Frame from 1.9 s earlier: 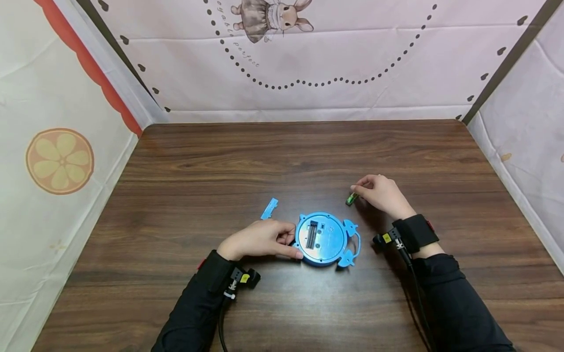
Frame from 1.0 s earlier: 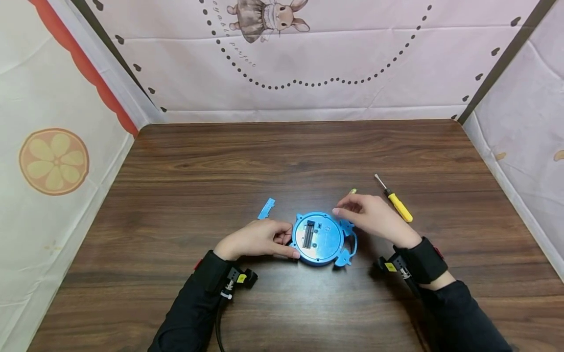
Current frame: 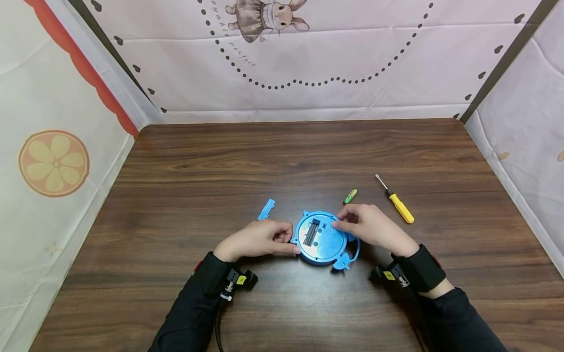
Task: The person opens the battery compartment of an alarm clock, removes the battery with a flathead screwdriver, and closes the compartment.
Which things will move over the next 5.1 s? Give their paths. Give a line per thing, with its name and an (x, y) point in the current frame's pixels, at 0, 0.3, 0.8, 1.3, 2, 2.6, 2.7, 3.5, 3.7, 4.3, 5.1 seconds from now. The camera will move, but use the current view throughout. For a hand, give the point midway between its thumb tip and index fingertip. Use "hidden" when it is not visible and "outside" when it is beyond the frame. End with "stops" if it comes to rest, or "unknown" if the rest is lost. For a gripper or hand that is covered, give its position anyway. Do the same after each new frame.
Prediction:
blue battery cover: (266, 209) (266, 209) (266, 209) (266, 209) (266, 209) (266, 209) (266, 210) (295, 213) (311, 226) (318, 232) (314, 230)
left hand: (279, 247) (282, 242) (287, 232) (283, 227) (281, 229) (252, 214) (253, 215) (277, 218) (294, 230) (298, 232) (292, 229)
right hand: (324, 223) (333, 228) (336, 240) (326, 256) (330, 247) (340, 239) (340, 239) (339, 236) (331, 228) (320, 231) (314, 230)

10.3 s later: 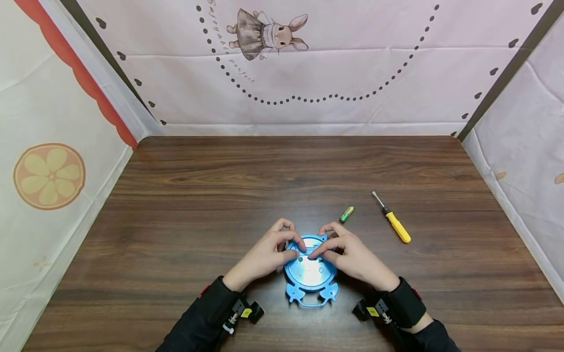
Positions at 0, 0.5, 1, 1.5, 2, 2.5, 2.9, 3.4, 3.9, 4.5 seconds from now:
blue alarm clock: (310, 263) (310, 263) (310, 264) (309, 263) (310, 263) (308, 265) (306, 256) (311, 250) stops
left hand: (289, 252) (280, 250) (282, 263) (282, 263) (281, 262) (278, 250) (274, 240) (275, 240) (276, 237) (271, 242)
right hand: (305, 253) (311, 258) (317, 270) (315, 270) (316, 268) (315, 264) (312, 248) (319, 232) (318, 233) (315, 233)

